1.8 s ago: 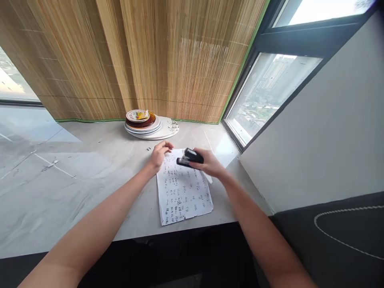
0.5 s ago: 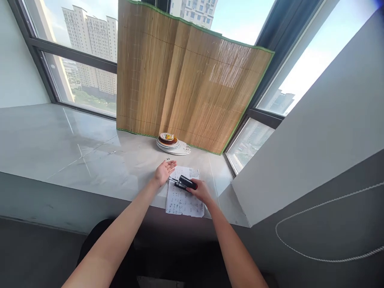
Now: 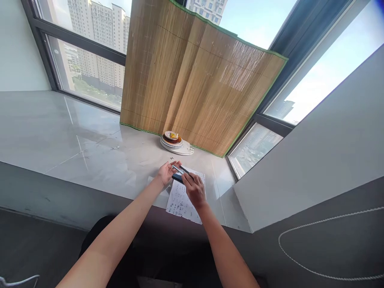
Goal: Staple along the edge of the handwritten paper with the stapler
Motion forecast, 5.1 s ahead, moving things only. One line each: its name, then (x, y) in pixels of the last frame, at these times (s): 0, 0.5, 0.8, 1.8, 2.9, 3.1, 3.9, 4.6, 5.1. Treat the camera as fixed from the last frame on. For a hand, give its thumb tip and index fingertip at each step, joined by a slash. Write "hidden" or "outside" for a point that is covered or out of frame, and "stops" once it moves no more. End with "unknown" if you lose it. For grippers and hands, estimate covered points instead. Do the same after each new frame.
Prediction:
black stapler: (181, 175) (192, 184) (192, 184) (194, 185) (194, 185) (194, 185) (194, 185) (191, 183) (190, 183)
left hand: (170, 162)/(176, 160) (174, 160)/(174, 156) (183, 165)/(182, 162) (174, 157)/(174, 162) (159, 167)/(162, 169) (159, 168)/(161, 169) (162, 167)/(168, 162) (182, 173)/(186, 171) (183, 177)/(184, 176)
right hand: (188, 181)/(179, 175) (192, 186)/(194, 181) (194, 181)/(196, 176) (208, 169)/(206, 170) unknown

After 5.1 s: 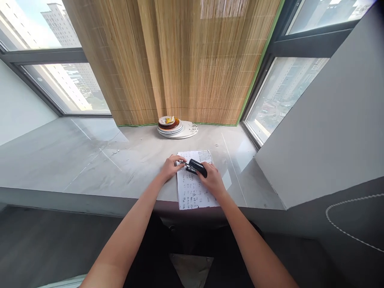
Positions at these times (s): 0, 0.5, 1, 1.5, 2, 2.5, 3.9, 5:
black stapler: (196, 168) (198, 168) (199, 169) (203, 169) (206, 169) (208, 169) (180, 179) (180, 179)
left hand: (185, 164)/(186, 162) (184, 164)/(186, 163) (186, 165)/(188, 165) (184, 166)/(187, 168) (184, 162)/(187, 163) (182, 162)/(185, 162) (158, 161)/(158, 161) (141, 159)/(144, 160)
right hand: (199, 172)/(198, 169) (199, 171)/(199, 170) (199, 172)/(199, 170) (199, 171)/(199, 170) (200, 171)/(199, 169) (200, 171)/(199, 168) (204, 152)/(207, 146) (191, 152)/(195, 144)

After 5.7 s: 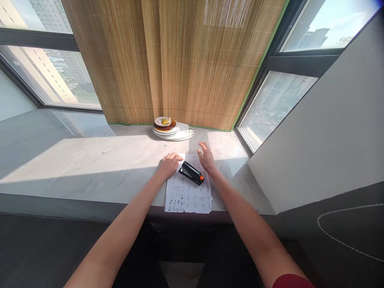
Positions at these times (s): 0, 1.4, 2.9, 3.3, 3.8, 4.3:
black stapler: (192, 173) (220, 163) (220, 163) (220, 164) (219, 165) (227, 159)
left hand: (176, 162)/(183, 161) (201, 172)/(205, 167) (203, 176)/(210, 169) (203, 174)/(212, 169) (203, 174)/(212, 169) (202, 173)/(210, 166)
right hand: (196, 150)/(194, 146) (222, 162)/(216, 156) (222, 162)/(213, 157) (223, 164)/(212, 157) (222, 168)/(210, 159) (232, 162)/(227, 151)

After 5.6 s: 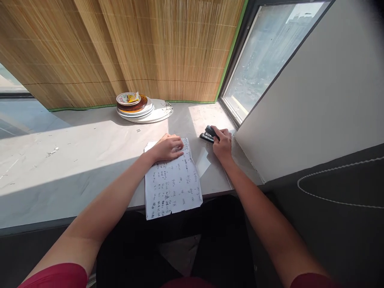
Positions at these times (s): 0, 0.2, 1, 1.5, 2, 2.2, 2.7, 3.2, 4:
black stapler: (211, 134) (210, 135) (210, 135) (210, 134) (210, 135) (211, 136) (186, 147) (173, 157) (157, 154)
left hand: (183, 153)/(182, 151) (183, 153)/(182, 152) (183, 154)/(181, 154) (183, 154)/(181, 153) (181, 155)/(186, 151) (171, 155)/(174, 152) (155, 156)/(158, 147) (148, 154)/(150, 148) (129, 146)/(139, 144)
right hand: (216, 139)/(211, 127) (216, 138)/(211, 128) (216, 137)/(211, 127) (216, 137)/(211, 127) (214, 137)/(212, 127) (213, 139)/(213, 130) (189, 151)/(190, 143) (186, 152)/(178, 150) (160, 161)/(151, 158)

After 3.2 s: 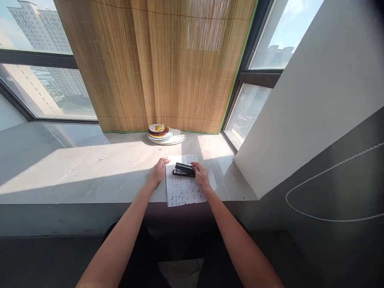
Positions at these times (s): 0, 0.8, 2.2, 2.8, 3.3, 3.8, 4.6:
black stapler: (184, 170) (174, 165) (175, 168) (185, 172) stops
left hand: (166, 165)/(168, 161) (156, 157)/(162, 157) (168, 165)/(170, 163) (164, 158)/(164, 161) (158, 155)/(162, 155) (168, 162)/(173, 159) (173, 166)/(177, 164)
right hand: (195, 165)/(189, 164) (176, 168)/(171, 166) (169, 167)/(164, 168) (204, 151)/(204, 152) (206, 150)/(206, 151) (195, 161)/(194, 159) (187, 174)/(185, 168)

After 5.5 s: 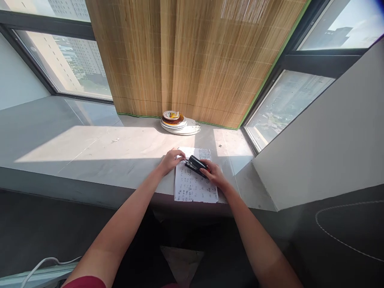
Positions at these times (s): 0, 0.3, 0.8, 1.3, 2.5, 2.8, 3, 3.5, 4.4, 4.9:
left hand: (186, 158)/(186, 160) (183, 154)/(184, 155) (186, 157)/(186, 158) (187, 157)/(187, 155) (186, 159)/(189, 156) (186, 159)/(190, 157) (187, 159)/(190, 158) (187, 157)/(188, 156) (186, 158)/(186, 157) (190, 166)/(189, 155)

